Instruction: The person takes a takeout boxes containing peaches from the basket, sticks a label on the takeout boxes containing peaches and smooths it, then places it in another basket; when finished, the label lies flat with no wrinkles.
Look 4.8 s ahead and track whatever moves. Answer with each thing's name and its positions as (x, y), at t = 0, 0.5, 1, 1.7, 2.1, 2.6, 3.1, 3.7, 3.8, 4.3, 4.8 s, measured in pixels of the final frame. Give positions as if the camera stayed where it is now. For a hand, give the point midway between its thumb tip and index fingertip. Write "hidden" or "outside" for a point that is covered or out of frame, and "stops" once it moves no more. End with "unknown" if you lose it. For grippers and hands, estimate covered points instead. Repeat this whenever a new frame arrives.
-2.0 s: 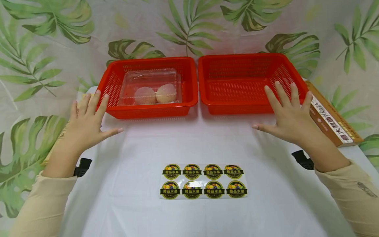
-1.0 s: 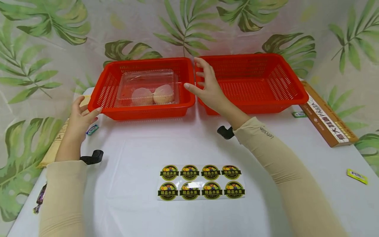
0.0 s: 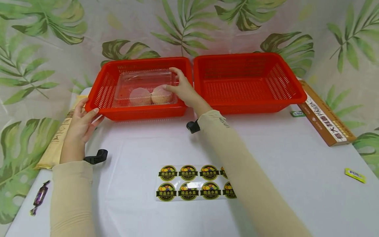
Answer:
clear plastic takeout box with two peaches: (146, 89) (145, 89) (144, 89) (147, 86) (148, 80) (159, 65) (197, 119) (201, 137) stops
left hand: (98, 103) (98, 103) (99, 104) (98, 104) (98, 104) (98, 103) (98, 104) (98, 104) (98, 104) (103, 114) (157, 168)
right hand: (170, 77) (167, 81) (167, 85) (169, 82) (172, 76) (199, 70) (238, 118) (234, 134) (234, 133) (241, 137) (232, 166)

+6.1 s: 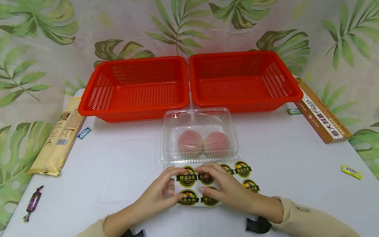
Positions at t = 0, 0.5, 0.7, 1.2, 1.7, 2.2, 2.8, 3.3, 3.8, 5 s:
round black and gold fruit label: (187, 176) (186, 177) (186, 176) (187, 175) (187, 173) (187, 172) (197, 158) (198, 158) (199, 136) (198, 127)
left hand: (188, 183) (189, 178) (188, 178) (189, 177) (187, 175) (185, 173) (187, 181) (184, 166) (194, 135) (195, 123)
right hand: (200, 180) (195, 174) (194, 173) (197, 172) (197, 170) (198, 171) (208, 158) (210, 157) (210, 136) (205, 125)

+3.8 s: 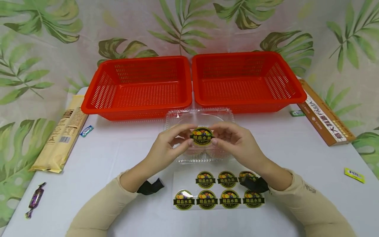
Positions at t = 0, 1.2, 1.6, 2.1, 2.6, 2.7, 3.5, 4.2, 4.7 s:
round black and gold fruit label: (202, 136) (200, 127) (201, 127) (201, 128) (200, 129) (200, 129) (200, 128) (201, 128) (204, 129)
left hand: (197, 135) (197, 123) (198, 123) (197, 126) (196, 128) (196, 128) (171, 134) (177, 140) (175, 138)
right hand: (213, 136) (208, 125) (207, 127) (206, 127) (208, 127) (208, 127) (261, 106) (293, 95) (294, 96)

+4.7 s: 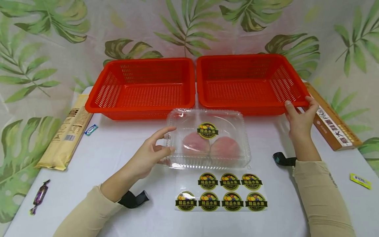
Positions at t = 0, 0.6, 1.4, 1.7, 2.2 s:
clear plastic takeout box with two peaches: (207, 138) (219, 131) (242, 72) (242, 82) (245, 85)
round black and gold fruit label: (207, 130) (219, 123) (241, 61) (245, 78) (248, 80)
left hand: (178, 138) (184, 129) (218, 67) (226, 78) (228, 83)

